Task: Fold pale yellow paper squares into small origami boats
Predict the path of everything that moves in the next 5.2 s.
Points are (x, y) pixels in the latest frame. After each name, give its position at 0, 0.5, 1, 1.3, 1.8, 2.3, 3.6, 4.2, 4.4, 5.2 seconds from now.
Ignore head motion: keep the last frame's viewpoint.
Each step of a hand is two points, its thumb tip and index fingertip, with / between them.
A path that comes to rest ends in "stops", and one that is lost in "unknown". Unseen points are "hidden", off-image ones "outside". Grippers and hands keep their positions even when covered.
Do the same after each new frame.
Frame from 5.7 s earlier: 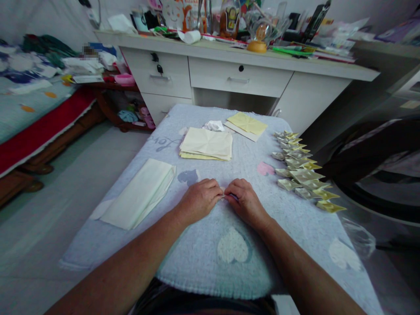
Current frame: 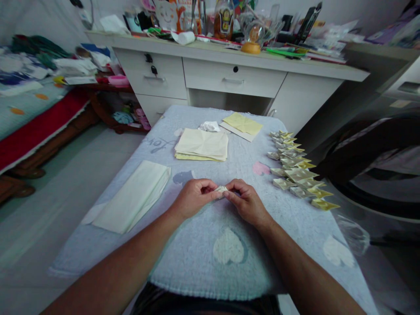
small pale yellow origami boat paper: (221, 189) (222, 191) (222, 192) (222, 193) (219, 197) (218, 196) (221, 193) (220, 196) (220, 198) (221, 200)
left hand: (222, 193)/(220, 195) (221, 191)/(217, 197) (217, 182)/(221, 193) (222, 192)/(217, 195) (222, 195)/(221, 193) (220, 191)/(218, 192) (217, 192)/(219, 194) (214, 194)/(220, 199) (214, 196)/(217, 200) (221, 201)/(217, 205)
right hand: (224, 191)/(223, 195) (222, 193)/(222, 196) (225, 191)/(226, 198) (225, 192)/(226, 200) (220, 196)/(223, 204) (223, 194)/(226, 204) (227, 196)/(223, 194) (230, 199)/(220, 198) (228, 201)/(219, 199) (226, 202)/(220, 201)

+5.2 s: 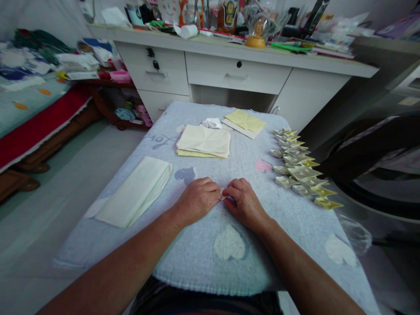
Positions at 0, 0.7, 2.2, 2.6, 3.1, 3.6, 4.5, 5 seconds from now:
small pale yellow origami boat paper: (222, 197) (220, 196) (220, 192) (219, 191) (220, 193) (223, 189) (225, 189) (223, 186)
left hand: (222, 198)/(218, 202) (219, 196)/(217, 199) (216, 192)/(215, 196) (216, 193)/(215, 192) (217, 196)/(217, 194) (219, 191)/(223, 186) (222, 190)/(222, 187) (221, 189)/(218, 187)
right hand: (227, 199)/(222, 198) (225, 199)/(221, 199) (223, 190)/(223, 194) (222, 191)/(223, 192) (223, 197)/(222, 191) (225, 195)/(224, 185) (224, 191)/(226, 197) (224, 193)/(224, 194)

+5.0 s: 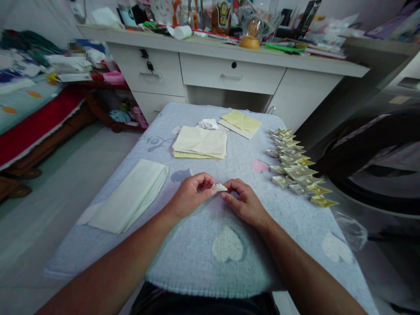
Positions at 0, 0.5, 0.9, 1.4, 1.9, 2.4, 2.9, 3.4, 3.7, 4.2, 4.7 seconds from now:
left hand: (218, 190)/(215, 188) (218, 191)/(217, 189) (217, 190)/(216, 188) (217, 189)/(216, 189) (219, 189)/(217, 190) (220, 193)/(216, 194) (223, 198)/(218, 197) (219, 189)/(214, 190) (221, 189)/(216, 191) (222, 190)/(217, 191) (222, 187)/(219, 190)
right hand: (221, 194)/(221, 195) (222, 193)/(221, 192) (225, 191)/(223, 192) (224, 190)/(225, 188) (221, 191)/(222, 194) (221, 192)/(225, 200) (222, 192)/(227, 199) (214, 197)/(220, 203) (216, 197)/(224, 205) (216, 200)/(222, 206) (215, 198)/(224, 208)

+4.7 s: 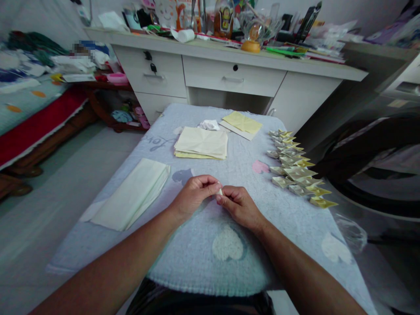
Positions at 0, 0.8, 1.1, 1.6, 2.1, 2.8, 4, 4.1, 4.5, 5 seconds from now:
small pale yellow origami boat paper: (220, 192) (224, 185) (221, 186) (218, 188) (221, 191) (221, 183) (219, 189) (217, 189) (217, 187) (220, 191)
left hand: (222, 186)/(220, 190) (226, 191)/(224, 188) (221, 185)/(221, 186) (221, 194)/(223, 187) (217, 191)/(220, 193) (214, 179)/(212, 181) (227, 199)/(225, 181) (223, 194)/(223, 180) (218, 187)/(217, 179) (221, 192)/(222, 184)
right hand: (215, 197)/(224, 208) (222, 191)/(219, 200) (220, 196)/(217, 195) (223, 191)/(224, 191) (221, 193)/(221, 194) (227, 188)/(227, 186) (230, 183)/(226, 186) stops

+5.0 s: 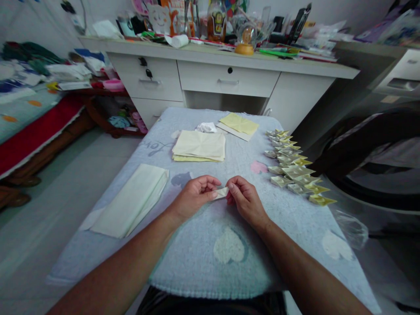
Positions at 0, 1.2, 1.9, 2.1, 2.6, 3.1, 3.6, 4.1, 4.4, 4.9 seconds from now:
right hand: (229, 183)/(228, 190) (224, 194)/(222, 193) (223, 192)/(230, 189) (223, 191)/(228, 190) (223, 194)/(223, 191) (223, 195)/(224, 191) (222, 194)/(220, 190) (223, 197)/(226, 193) (224, 195)/(224, 191) (224, 199)/(222, 191)

